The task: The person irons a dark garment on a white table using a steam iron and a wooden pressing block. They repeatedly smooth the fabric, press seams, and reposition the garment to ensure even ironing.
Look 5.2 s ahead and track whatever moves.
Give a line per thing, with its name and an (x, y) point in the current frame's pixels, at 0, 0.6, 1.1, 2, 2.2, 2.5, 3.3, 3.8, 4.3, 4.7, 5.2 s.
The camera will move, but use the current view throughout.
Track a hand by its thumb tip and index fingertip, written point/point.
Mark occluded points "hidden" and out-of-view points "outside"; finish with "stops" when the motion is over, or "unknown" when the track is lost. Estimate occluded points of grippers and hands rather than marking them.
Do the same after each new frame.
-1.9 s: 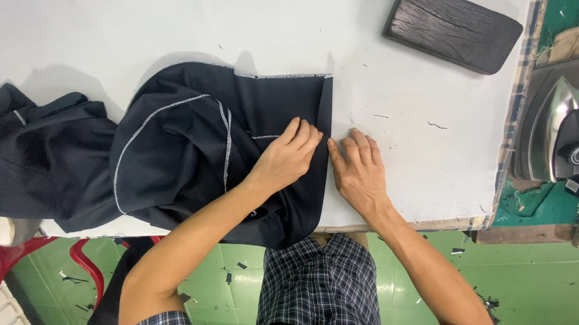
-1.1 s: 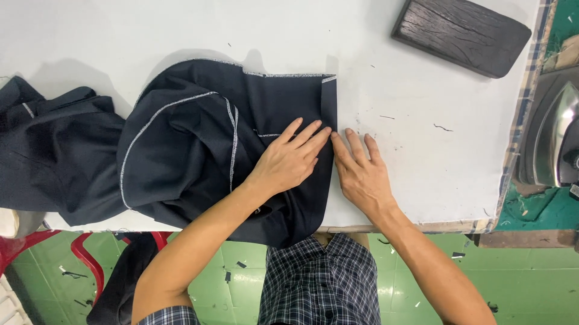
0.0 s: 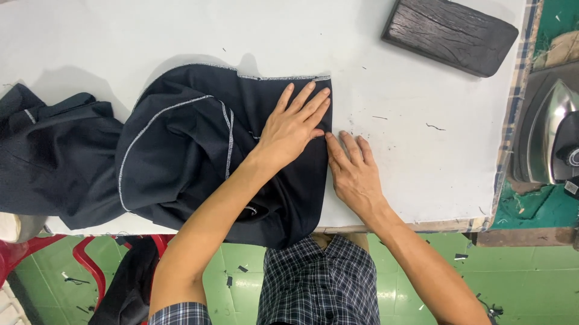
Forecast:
steam iron: (556, 137) (556, 137) (556, 137) (574, 144) (569, 143) (567, 180) (363, 185) (361, 182) (360, 171) (358, 166) (356, 176)
left hand: (326, 130)/(330, 100) (324, 134)/(331, 98) (320, 139)/(328, 100) (316, 140)/(325, 101) (318, 140)/(327, 100) (319, 140)/(326, 99) (319, 141)/(329, 101) (321, 141)/(330, 100) (321, 142)/(328, 95) (316, 136)/(325, 89) (317, 137)/(329, 95)
right hand: (333, 160)/(328, 143) (332, 161)/(327, 144) (329, 161)/(326, 147) outside outside outside (341, 179)/(367, 165) (340, 175)/(367, 160) (339, 157)/(367, 145) (340, 151)/(367, 135) (335, 163)/(362, 150)

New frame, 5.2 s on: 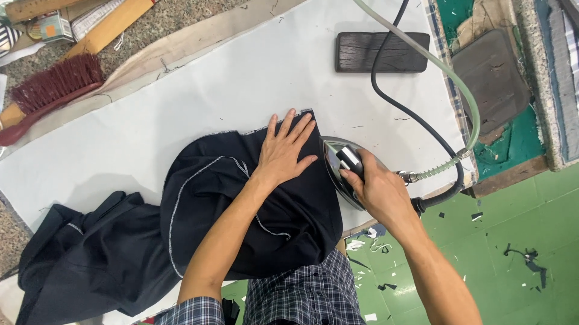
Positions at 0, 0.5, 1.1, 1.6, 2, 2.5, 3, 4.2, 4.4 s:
steam iron: (360, 175) (358, 170) (344, 143) (345, 144) (345, 146) (343, 149) (343, 154) (343, 151) (341, 148)
dark wooden pressing block: (382, 52) (382, 52) (382, 52) (383, 52) (277, 41) (140, 109) stops
left hand: (317, 157)/(315, 121) (317, 157)/(316, 122) (316, 158)/(306, 114) (353, 79)/(368, 50) (260, 82)/(262, 48) (155, 140)/(133, 122) (155, 134)/(125, 126) (155, 132)/(121, 120) (154, 132)/(122, 121)
right hand: (343, 171)/(358, 154) (340, 164)/(357, 148) (329, 130)/(350, 125) (328, 129)/(347, 124) (329, 130)/(347, 127) (328, 131)/(348, 121) (326, 132)/(345, 111) (329, 133)/(348, 118) (330, 131)/(348, 121)

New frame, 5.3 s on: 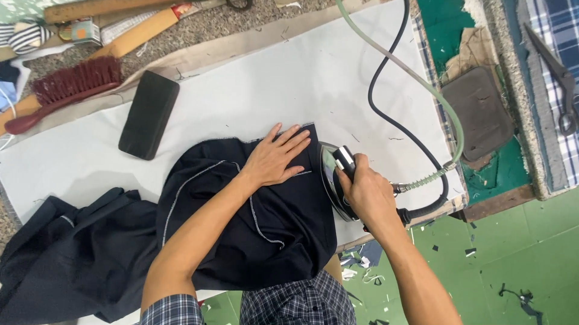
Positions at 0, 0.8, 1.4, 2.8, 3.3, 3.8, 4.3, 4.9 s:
steam iron: (351, 182) (345, 162) (342, 151) (342, 164) (343, 163) (342, 164) (344, 163) (371, 177)
dark wooden pressing block: (149, 115) (149, 115) (149, 115) (150, 112) (150, 111) (150, 111) (155, 110) (312, 124)
left hand: (305, 169)/(312, 139) (305, 168)/(310, 138) (307, 168)/(309, 139) (175, 119)/(137, 96) (176, 119)/(137, 95) (175, 118)/(137, 96) (175, 118)/(149, 96) (329, 132)/(309, 108)
right hand: (339, 172)/(354, 164) (331, 151)/(354, 149) (329, 134)/(349, 134) (327, 144)/(348, 140) (327, 147)/(350, 140) (328, 146)/(349, 140) (329, 146)/(349, 140) (349, 169)/(360, 160)

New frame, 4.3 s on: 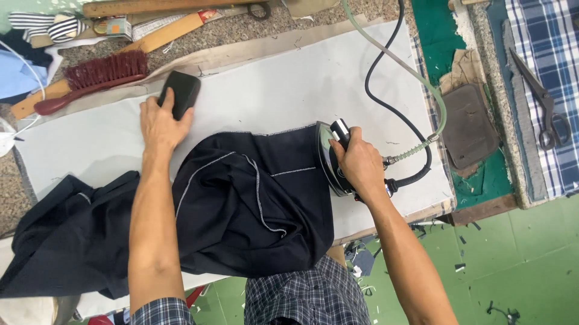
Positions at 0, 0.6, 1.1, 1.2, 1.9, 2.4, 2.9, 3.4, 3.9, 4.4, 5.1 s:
steam iron: (345, 160) (369, 174) (496, 153) (496, 141) (494, 133) (495, 132) (496, 135) (496, 135) (496, 135) (488, 145) (416, 142)
dark wooden pressing block: (175, 102) (318, 123) (327, 135) (328, 135) (325, 134) (339, 101) (349, 91) stops
left hand: (191, 112)/(170, 89) (333, 132)/(316, 109) (340, 138)/(323, 122) (340, 138)/(323, 122) (339, 137)/(320, 120) (352, 100)/(337, 79) (335, 177)/(326, 159) (329, 185)/(318, 173) (314, 170)/(320, 163) (312, 164)/(318, 164) (306, 167)/(318, 160)
right hand: (332, 143)/(350, 139) (349, 165)/(360, 158) (488, 141)/(505, 135) (499, 119)/(514, 118) (494, 160)/(506, 135) (479, 161)/(504, 133) (430, 167)/(440, 146) (348, 175)/(344, 156) (516, 114)/(549, 98) (494, 129)/(514, 115) (404, 140)/(425, 118)

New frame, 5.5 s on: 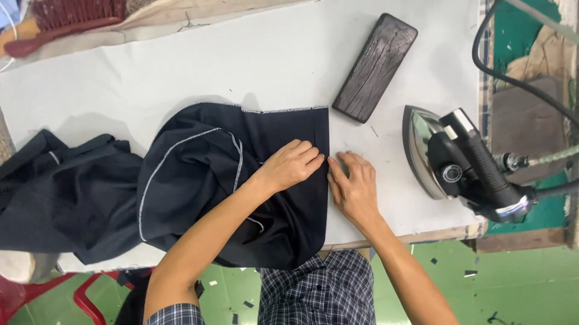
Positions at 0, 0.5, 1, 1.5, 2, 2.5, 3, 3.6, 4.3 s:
dark navy garment: (176, 190) (179, 189) (178, 193) (169, 193) (169, 200) (165, 202) (173, 197) (176, 194) (170, 201)
steam iron: (461, 162) (461, 162) (461, 162) (461, 162) (451, 162) (388, 181) (367, 173) stops
left hand: (321, 159)/(318, 159) (319, 168)/(314, 161) (315, 172)/(318, 159) (322, 181)/(317, 159) (317, 181)/(315, 158) (320, 180)/(316, 158) (318, 179)/(311, 155) (311, 180)/(300, 157) (310, 203)/(305, 181)
right hand: (331, 174)/(329, 159) (325, 175)/(325, 160) (325, 175)/(325, 160) (348, 187)/(348, 172) (480, 197)/(500, 160) (379, 189)/(391, 153) (356, 180)/(369, 155) stops

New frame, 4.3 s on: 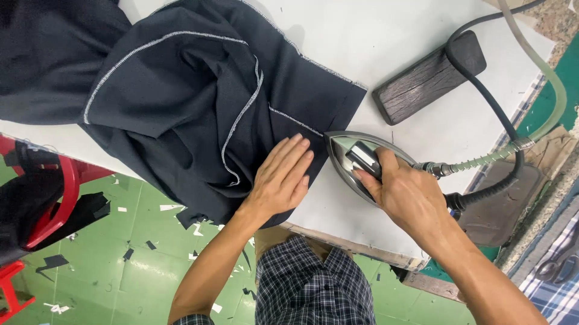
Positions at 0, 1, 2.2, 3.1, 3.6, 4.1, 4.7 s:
dark navy garment: (156, 92) (179, 98) (158, 101) (134, 89) (136, 91) (154, 94) (133, 89)
steam iron: (375, 170) (422, 225) (524, 228) stops
left hand: (307, 175)/(315, 152) (327, 159)/(333, 135) (330, 164)/(338, 141) (307, 60)/(314, 24) (164, 9)/(154, 7) outside (316, 89)/(315, 78)
right hand: (361, 174)/(381, 159) (413, 229)/(428, 213) (494, 252)/(554, 246) (378, 105)/(384, 89) (285, 173)/(296, 145) (289, 169)/(299, 146) (354, 107)/(370, 80)

